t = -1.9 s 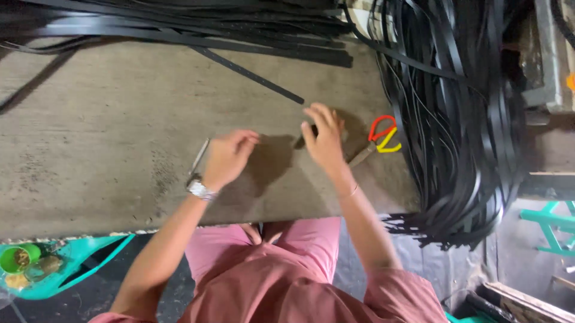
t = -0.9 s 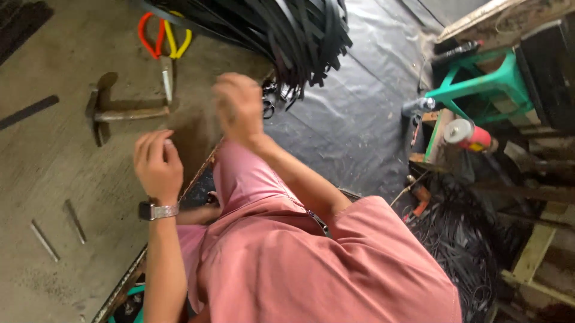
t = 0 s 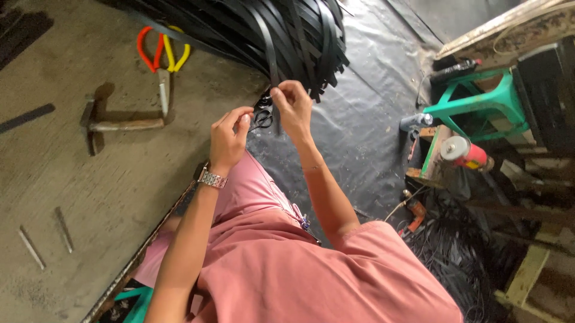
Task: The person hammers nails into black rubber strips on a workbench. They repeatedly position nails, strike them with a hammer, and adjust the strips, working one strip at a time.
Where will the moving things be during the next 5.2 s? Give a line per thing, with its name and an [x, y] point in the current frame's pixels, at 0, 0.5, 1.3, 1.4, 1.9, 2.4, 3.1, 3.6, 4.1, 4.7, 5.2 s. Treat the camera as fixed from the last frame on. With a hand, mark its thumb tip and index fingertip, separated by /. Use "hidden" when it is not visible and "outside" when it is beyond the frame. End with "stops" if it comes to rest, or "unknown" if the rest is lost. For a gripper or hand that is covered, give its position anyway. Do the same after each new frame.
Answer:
black rubber strip: [269, 49] [118, 127] [66, 200] [70, 196] [76, 203] [89, 209] [92, 209] [96, 209] [105, 210] [104, 212] [110, 213]
thin nail-like metal punch: [64, 231] [64, 231] [64, 231] [64, 231] [64, 231] [63, 221] [43, 236] [59, 233] [82, 227] [88, 222] [95, 218]
left hand: [246, 115]/[253, 111] [137, 182]/[141, 177] [115, 224]/[96, 219] [122, 217]/[104, 212] [134, 219]/[128, 214] [73, 219]/[56, 225] [41, 243]/[34, 229] [56, 231]/[59, 228] [85, 225]/[87, 222] [89, 220]/[96, 218] [99, 216]/[101, 218]
right hand: [275, 90]/[279, 88] [147, 145]/[143, 149] [24, 170]/[16, 165] [35, 169]/[7, 164] [90, 216]/[70, 201] [107, 223]/[79, 203] [109, 218]/[89, 200] [115, 219]/[81, 200] [132, 228]/[102, 205] [130, 233]/[108, 207] [136, 228]/[106, 207]

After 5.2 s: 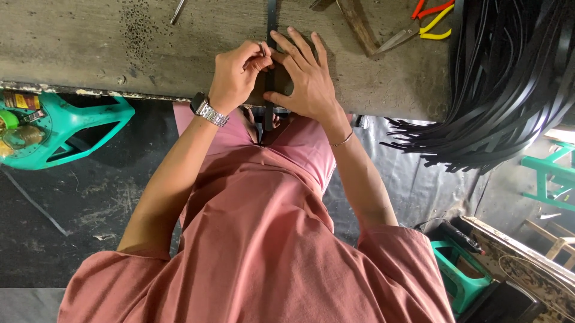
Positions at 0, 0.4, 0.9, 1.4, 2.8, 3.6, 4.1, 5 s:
thin nail-like metal punch: [263, 52] [270, 55] [273, 64] [276, 62] [247, 34] [262, 47] [271, 60] [267, 69]
hammer with wooden handle: [353, 17] [353, 17] [356, 5] [313, 65] [346, 35] [346, 35] [346, 35] [300, 81]
left hand: [268, 55]/[267, 58] [273, 65]/[271, 63] [274, 69]/[277, 65] [277, 68]/[276, 67] [252, 35]/[252, 31] [269, 53]/[268, 54] [273, 63]/[274, 62] [276, 65]/[274, 67]
right hand: [262, 92]/[271, 53] [265, 94]/[274, 58] [350, 19]/[364, 17] [312, 96]/[327, 103] [268, 80]/[272, 48] [266, 88]/[276, 60] [329, 48]/[352, 33] [309, 95]/[325, 108]

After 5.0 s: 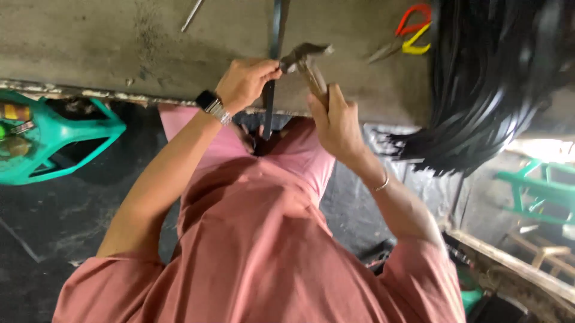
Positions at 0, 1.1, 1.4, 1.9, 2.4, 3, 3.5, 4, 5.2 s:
thin nail-like metal punch: [278, 68] [266, 44] [271, 51] [271, 51] [281, 60] [282, 62] [283, 65] [272, 48] [257, 35]
hammer with wooden handle: [312, 74] [350, 35] [350, 35] [350, 35] [350, 36] [359, 66] [355, 32] stops
left hand: [285, 65]/[283, 67] [273, 41]/[273, 45] [278, 55]/[277, 55] [276, 56]/[278, 56] [283, 68]/[283, 66] [284, 69]/[285, 65] [283, 70]/[284, 67] [272, 49]/[275, 52] [265, 35]/[264, 36]
right hand: [319, 89]/[333, 101] [269, 86]/[280, 59] [265, 92]/[280, 61] [265, 92]/[278, 58] [345, 49]/[358, 44] [344, 90]/[347, 95] [348, 48]/[364, 47] [275, 77]/[285, 62] [268, 74]/[277, 38]

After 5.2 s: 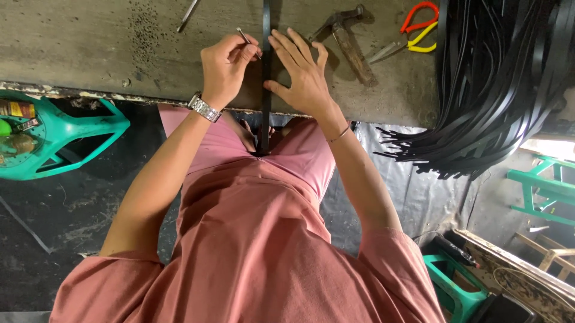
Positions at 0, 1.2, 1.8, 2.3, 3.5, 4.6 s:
thin nail-like metal punch: [249, 44] [257, 47] [259, 48] [258, 47] [265, 50] [273, 56]
hammer with wooden handle: [346, 40] [346, 40] [346, 40] [346, 40] [346, 40] [311, 59]
left hand: [257, 45]/[257, 45] [266, 52]/[266, 53] [264, 52]/[267, 54] [264, 52]/[266, 52] [269, 57]/[269, 59] [275, 63]/[274, 60]
right hand: [262, 81]/[271, 46] [264, 84]/[267, 53] [265, 85]/[267, 53] [264, 86]/[265, 51] [293, 56]/[303, 34] [308, 89]/[317, 105]

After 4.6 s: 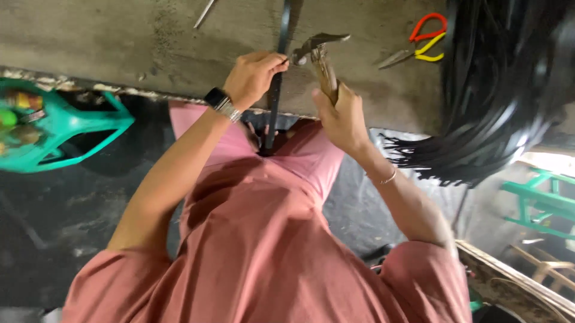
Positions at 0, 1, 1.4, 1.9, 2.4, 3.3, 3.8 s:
thin nail-like metal punch: [284, 61] [259, 34] [271, 47] [272, 47] [273, 46] [281, 52] [276, 59]
hammer with wooden handle: [323, 66] [351, 43] [351, 43] [351, 43] [351, 43] [349, 42] [307, 64]
left hand: [286, 67]/[284, 65] [261, 32]/[265, 38] [280, 53]/[278, 54] [280, 53]/[280, 53] [278, 51]/[281, 52] [281, 61]/[283, 59] [274, 58]/[277, 69]
right hand: [317, 94]/[325, 110] [274, 84]/[280, 64] [273, 93]/[281, 59] [273, 94]/[282, 60] [273, 94]/[284, 63] [342, 58]/[359, 51] [306, 88]/[316, 93]

